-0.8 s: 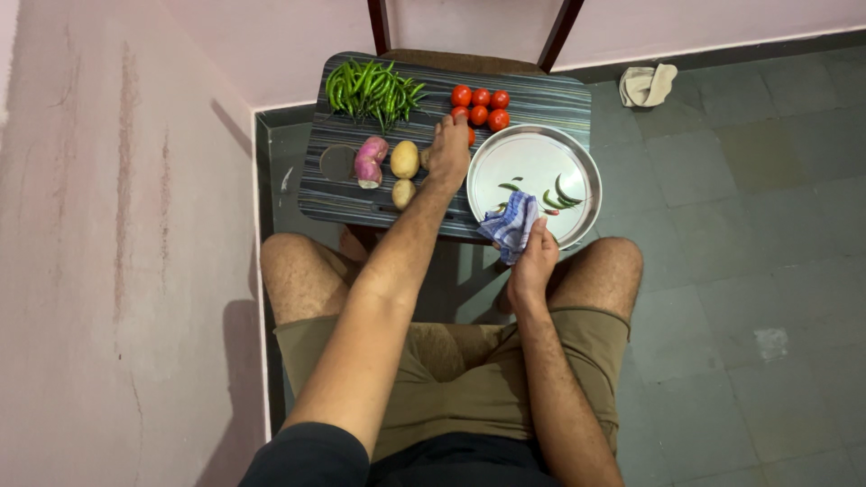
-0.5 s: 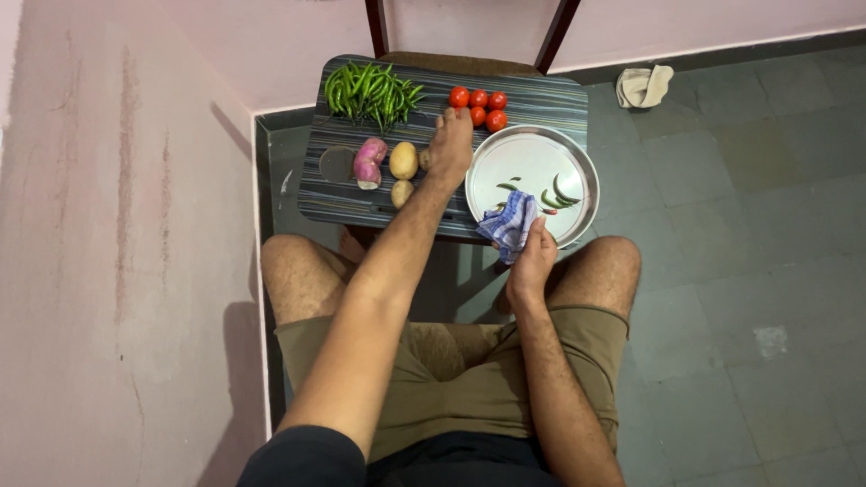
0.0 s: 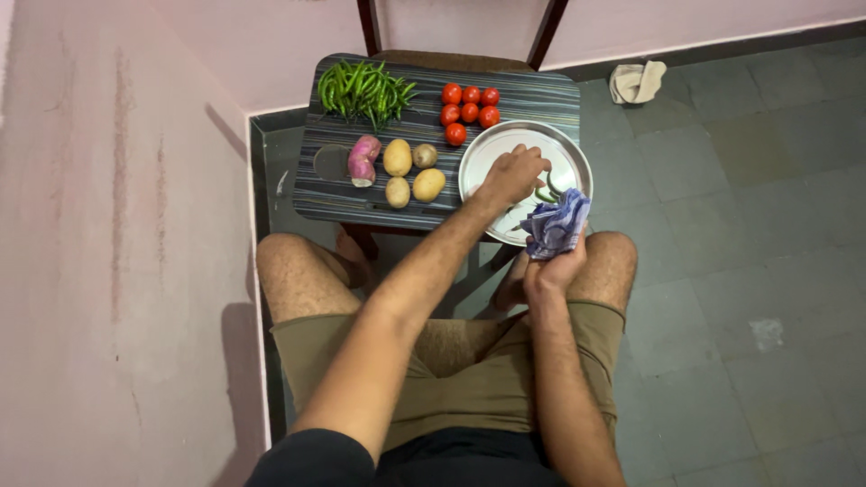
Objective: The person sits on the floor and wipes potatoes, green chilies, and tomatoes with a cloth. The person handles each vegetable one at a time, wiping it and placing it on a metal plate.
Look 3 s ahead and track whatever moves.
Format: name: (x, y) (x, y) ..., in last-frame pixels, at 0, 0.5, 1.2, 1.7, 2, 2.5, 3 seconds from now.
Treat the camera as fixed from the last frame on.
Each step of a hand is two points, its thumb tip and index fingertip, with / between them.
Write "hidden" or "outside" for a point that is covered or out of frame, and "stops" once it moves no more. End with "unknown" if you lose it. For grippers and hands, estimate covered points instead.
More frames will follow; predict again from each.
blue checked cloth: (556, 225) (564, 226) (536, 224) (447, 249) (446, 259) (458, 247) (466, 235)
green chili: hidden (521, 223) (503, 191) (435, 251) (430, 259) (440, 257) (449, 256)
left hand: (538, 183)/(548, 170) (535, 183)/(541, 176) (498, 170)/(504, 174) (446, 250)/(442, 243) (437, 258)/(437, 247) (426, 241)/(423, 241) (447, 245)/(452, 244)
right hand: (585, 224)/(565, 211) (592, 228)/(575, 214) (566, 223)/(547, 207) (460, 239)/(450, 248) (451, 248)/(447, 256) (467, 240)/(464, 245) (479, 235)/(464, 236)

